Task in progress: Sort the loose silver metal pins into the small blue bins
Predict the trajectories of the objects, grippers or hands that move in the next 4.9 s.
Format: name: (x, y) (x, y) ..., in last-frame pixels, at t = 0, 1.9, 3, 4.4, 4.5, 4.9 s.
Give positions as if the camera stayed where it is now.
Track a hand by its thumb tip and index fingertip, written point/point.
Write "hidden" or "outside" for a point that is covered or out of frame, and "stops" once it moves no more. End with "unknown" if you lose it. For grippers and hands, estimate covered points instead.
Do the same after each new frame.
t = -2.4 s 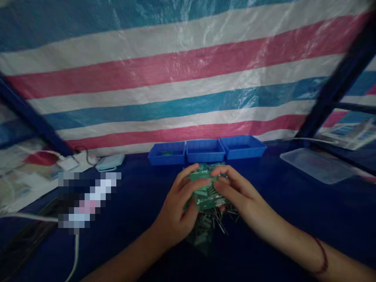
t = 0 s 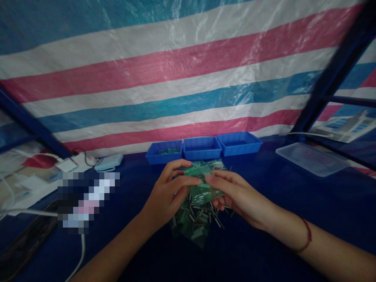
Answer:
small green plastic bag of pins: (204, 192) (165, 151) hidden hidden hidden hidden
small green plastic bag of pins: hidden hidden (176, 162) (190, 189) (198, 193) (200, 177)
left hand: (185, 183)/(201, 183) (160, 144)/(157, 140) (173, 156)/(173, 156) (205, 183)/(211, 180) (206, 190)/(217, 184) (206, 177)/(204, 167)
right hand: (205, 173)/(204, 187) (211, 185)/(206, 174) (204, 188)/(202, 175) (221, 163)/(207, 172) (214, 167)/(207, 168) (212, 169)/(216, 160)

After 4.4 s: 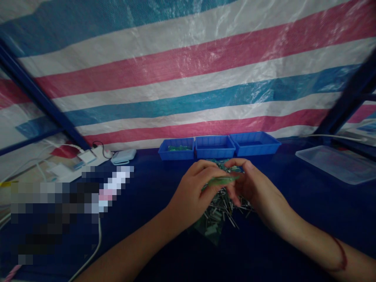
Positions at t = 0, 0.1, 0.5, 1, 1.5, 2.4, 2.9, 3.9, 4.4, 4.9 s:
small green plastic bag of pins: (219, 182) (227, 186) (229, 171) (176, 140) (190, 145) (190, 145) (190, 145) (190, 145) hidden hidden
small green plastic bag of pins: hidden hidden hidden hidden hidden (207, 166) (216, 171) (214, 169) (183, 141) (179, 147)
left hand: (223, 180)/(229, 178) (224, 187)/(236, 181) (224, 174)/(219, 164) (172, 137)/(169, 135) (188, 145)/(185, 151) (202, 162)/(206, 161) (220, 175)/(218, 178) (221, 172)/(221, 170) (184, 141)/(176, 129) (175, 139)/(173, 135)
right hand: (242, 160)/(225, 169) (234, 164)/(224, 166) (231, 166)/(234, 158) (233, 168)/(235, 155) (233, 170)/(233, 156) (231, 164)/(224, 181) (224, 174)/(220, 171) (224, 174)/(227, 177) (225, 176)/(222, 169) (226, 184)/(220, 170)

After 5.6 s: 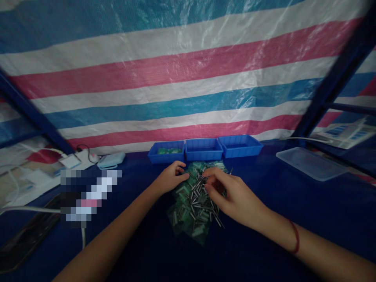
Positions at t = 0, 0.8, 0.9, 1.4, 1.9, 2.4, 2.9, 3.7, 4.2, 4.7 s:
small green plastic bag of pins: (190, 173) (201, 171) (203, 171) (204, 177) (197, 175) (188, 161) (176, 147) (169, 150) stops
small green plastic bag of pins: hidden hidden hidden hidden hidden hidden (184, 189) (185, 188) (184, 173) (196, 181)
left hand: (189, 174)/(186, 167) (197, 166)/(198, 158) (203, 170)/(205, 164) (191, 160)/(207, 163) (204, 171)/(208, 172) (189, 156)/(187, 152) (178, 142)/(176, 141) (184, 185)/(180, 189) (181, 167)/(177, 165) (185, 169)/(195, 171)
right hand: (208, 187)/(201, 179) (207, 175)/(209, 180) (208, 174)/(212, 182) (216, 177)/(210, 177) (209, 179)/(209, 172) (211, 175)/(210, 170) (214, 173)/(212, 165) (210, 183)/(206, 172) (205, 184)/(204, 181) (209, 186)/(203, 187)

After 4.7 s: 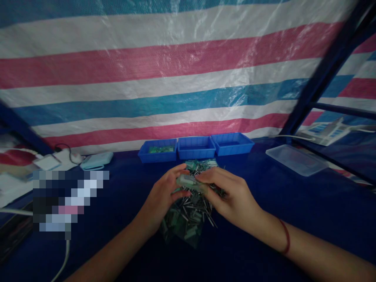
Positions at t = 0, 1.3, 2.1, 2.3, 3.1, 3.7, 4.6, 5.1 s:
small green plastic bag of pins: (188, 183) (190, 177) (162, 149) (162, 149) (162, 149) (162, 149) (162, 149) hidden
small green plastic bag of pins: hidden hidden (177, 188) (178, 188) (170, 178) (193, 187) (194, 190) (173, 150)
left hand: (177, 170)/(188, 171) (192, 184)/(192, 178) (163, 152)/(163, 153) (182, 184)/(179, 181) (175, 182)/(169, 184) (196, 183)/(195, 178) (191, 195)/(204, 183) (170, 151)/(165, 143)
right hand: (202, 187)/(195, 187) (198, 181)/(200, 161) (207, 177)/(207, 162) (206, 179)/(205, 165) (199, 192)/(193, 181) (204, 186)/(198, 186) (201, 174)/(201, 171) (205, 173)/(208, 158)

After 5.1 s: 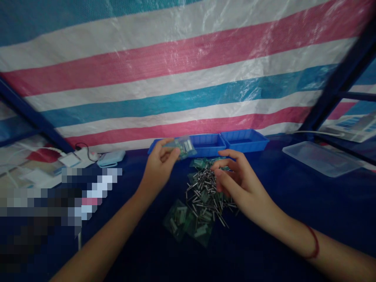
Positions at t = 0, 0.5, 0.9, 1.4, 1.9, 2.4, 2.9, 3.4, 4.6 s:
small green plastic bag of pins: (182, 147) (171, 146) (171, 146) (171, 146) (171, 146) (171, 146) (171, 146) hidden hidden
small green plastic bag of pins: (200, 164) (200, 164) (202, 164) (209, 177) (206, 168) (205, 171) (208, 175) (172, 139) (170, 146)
small green plastic bag of pins: (176, 219) (176, 219) (176, 219) (176, 219) (176, 219) (176, 219) (176, 219) (176, 219) (178, 176)
left hand: (179, 149)/(173, 141) (168, 142)/(166, 142) (198, 161)/(190, 169) (206, 170)/(200, 170) (209, 169)/(208, 171) (208, 170)/(209, 171) (204, 180)/(214, 162) (171, 140)/(164, 133) (184, 178)/(178, 165)
right hand: (216, 171)/(218, 156) (219, 170)/(220, 156) (217, 169)/(219, 157) (210, 172)/(211, 172) (212, 176)/(211, 173) (222, 163)/(217, 167) (215, 167)/(213, 165) (212, 173)/(212, 156) (206, 189)/(201, 171)

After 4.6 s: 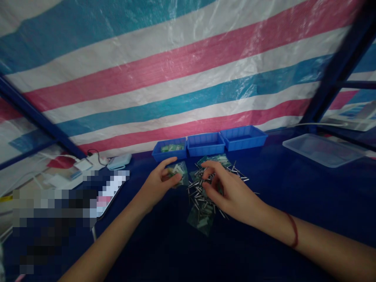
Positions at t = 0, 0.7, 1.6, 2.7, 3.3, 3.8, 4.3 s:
small green plastic bag of pins: (178, 173) (205, 177) (176, 146) (169, 148) stops
small green plastic bag of pins: (201, 222) (201, 222) (201, 222) (196, 200) (203, 173) (207, 179) (207, 174)
left hand: (185, 175)/(179, 164) (210, 177)/(207, 174) (172, 148)/(171, 144) (191, 171)/(194, 175) (203, 178)/(201, 184) (203, 173)/(207, 179) (198, 179)/(203, 165)
right hand: (205, 185)/(200, 168) (220, 173)/(210, 172) (212, 167)/(214, 153) (203, 197)/(203, 205) (206, 176)/(204, 174) (216, 172)/(207, 171) (207, 169)/(208, 163)

